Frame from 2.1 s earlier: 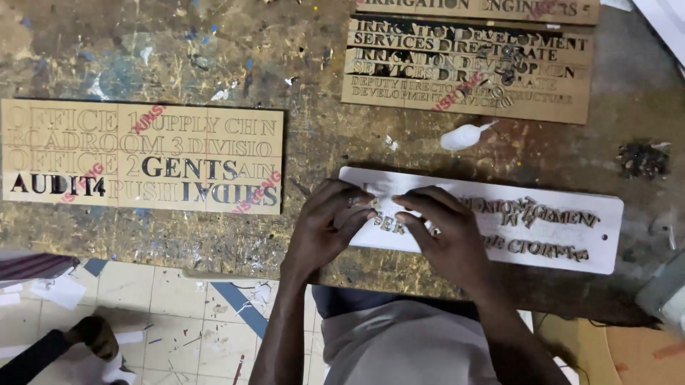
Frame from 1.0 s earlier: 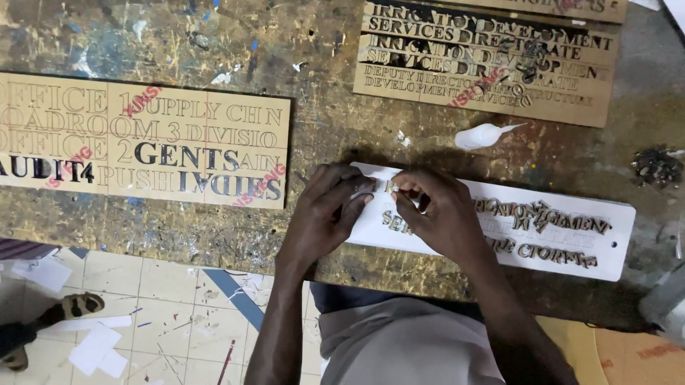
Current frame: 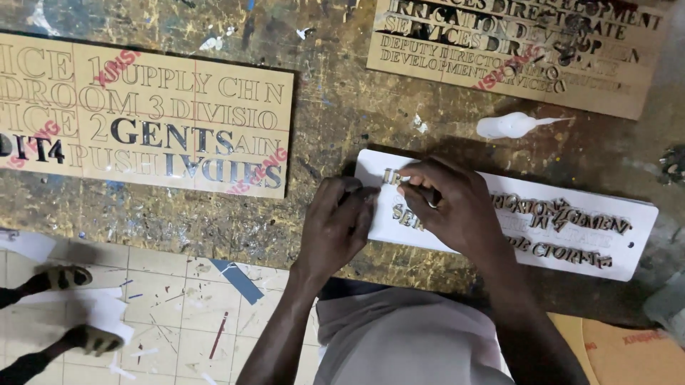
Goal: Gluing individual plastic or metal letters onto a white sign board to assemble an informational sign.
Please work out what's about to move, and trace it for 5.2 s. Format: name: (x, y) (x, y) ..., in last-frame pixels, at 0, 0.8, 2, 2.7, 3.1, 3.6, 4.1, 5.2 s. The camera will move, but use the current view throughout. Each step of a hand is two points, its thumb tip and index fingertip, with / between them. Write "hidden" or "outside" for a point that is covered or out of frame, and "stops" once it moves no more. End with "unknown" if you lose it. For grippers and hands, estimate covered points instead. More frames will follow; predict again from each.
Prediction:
left hand: (366, 198)/(375, 192) (371, 196)/(378, 193) (379, 209)/(389, 198) (378, 206)/(390, 197) stops

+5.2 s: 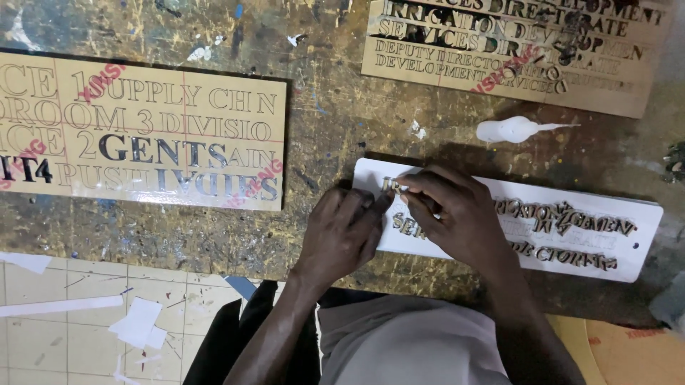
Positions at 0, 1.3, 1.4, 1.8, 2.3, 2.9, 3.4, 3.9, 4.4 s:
left hand: (380, 215)/(389, 206) (379, 219)/(391, 211) (379, 220)/(390, 210) (380, 219)/(387, 214) (379, 220)/(387, 214) (378, 221)/(382, 218) (373, 205)/(381, 193) (392, 188)/(391, 178) (391, 191)/(391, 182)

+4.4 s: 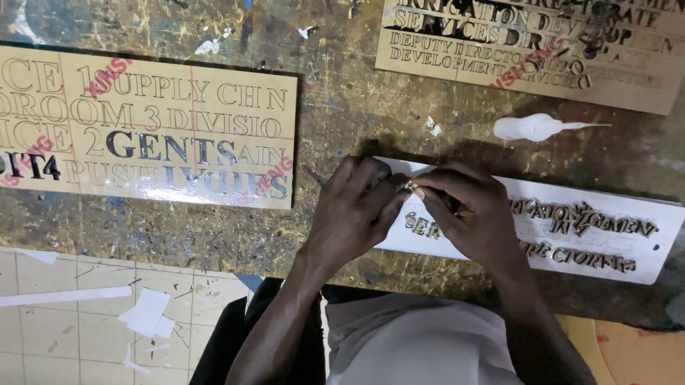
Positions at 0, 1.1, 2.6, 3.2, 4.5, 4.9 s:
left hand: (406, 192)/(406, 182) (400, 190)/(404, 182) (404, 192)/(404, 182) (402, 187)/(406, 178) (407, 192)/(416, 169) (403, 191)/(407, 159)
right hand: (422, 189)/(410, 171) (421, 191)/(413, 181) (419, 190)/(417, 171) (417, 190)/(420, 174) (419, 194)/(421, 183) (416, 191)/(418, 182)

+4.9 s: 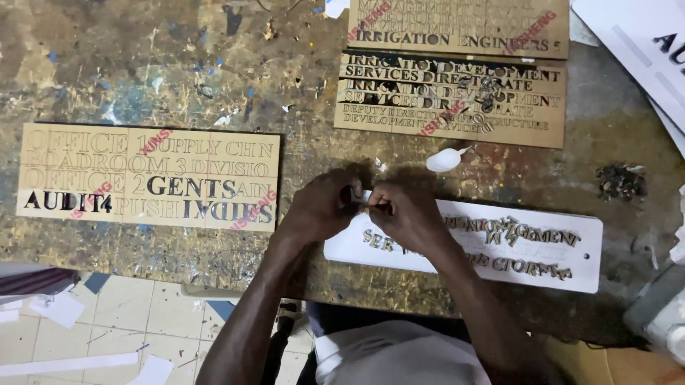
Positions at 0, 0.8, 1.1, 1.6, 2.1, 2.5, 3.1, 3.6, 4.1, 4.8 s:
small white glue bottle: (444, 160) (444, 160) (444, 160) (444, 160) (444, 160) (444, 160) (444, 160) (465, 159) (459, 204) (443, 194)
small cut-out letter R: hidden hidden hidden hidden (456, 225) (456, 225) (456, 226) (379, 228) (328, 217) (348, 210)
left hand: (356, 209)/(361, 187) (357, 206)/(365, 182) (361, 207)/(364, 192) (368, 211)/(363, 197) (366, 213)/(360, 203) (361, 201)/(357, 193) (458, 230)/(462, 215) (381, 236)/(379, 221) (329, 220)/(324, 206) (348, 217)/(344, 206)
right hand: (369, 210)/(371, 204) (369, 208)/(372, 204) (384, 210)/(379, 201) (431, 221)/(419, 211) (461, 195)/(459, 181) (509, 205)/(503, 197) (471, 178)/(480, 155) (448, 167)/(452, 135) (452, 217)/(459, 189) (438, 197)/(441, 191)

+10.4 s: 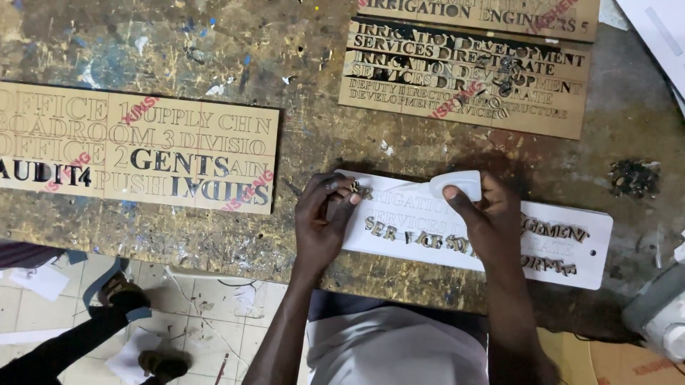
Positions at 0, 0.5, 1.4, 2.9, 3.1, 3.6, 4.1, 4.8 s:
small white glue bottle: (455, 187) (486, 178) (480, 148) (473, 148) stops
small cut-out letter R: (355, 187) (356, 187) (382, 215) (386, 197) (380, 195) stops
left hand: (355, 194)/(352, 179) (356, 194)/(356, 177) (379, 222)/(382, 212) (360, 204)/(362, 193) (357, 209)/(363, 203) (355, 215)/(363, 208) (363, 228)/(368, 222) (372, 228)/(374, 212)
right hand: (449, 189)/(452, 186) (487, 185)/(489, 161) (466, 156)/(492, 140) (394, 205)/(386, 190) (389, 200)/(382, 184) (386, 204)/(380, 188) (386, 200)/(376, 187) (384, 198)/(376, 184)

